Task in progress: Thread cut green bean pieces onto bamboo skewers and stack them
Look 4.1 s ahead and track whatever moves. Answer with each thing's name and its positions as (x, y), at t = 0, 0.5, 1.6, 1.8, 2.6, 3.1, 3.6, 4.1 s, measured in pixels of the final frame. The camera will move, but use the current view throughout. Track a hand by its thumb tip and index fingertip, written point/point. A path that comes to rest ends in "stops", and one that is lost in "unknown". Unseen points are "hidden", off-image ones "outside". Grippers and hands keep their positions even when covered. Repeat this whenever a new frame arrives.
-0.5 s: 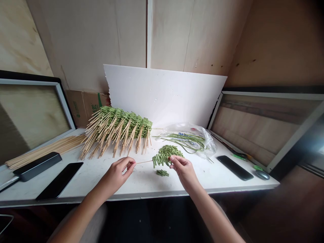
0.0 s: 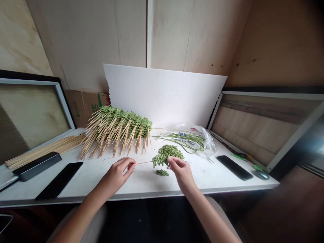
right hand: (169, 159)/(168, 159) (163, 169)/(163, 168) (175, 157)/(173, 156) (175, 156)/(172, 156) (172, 157)/(170, 158) stops

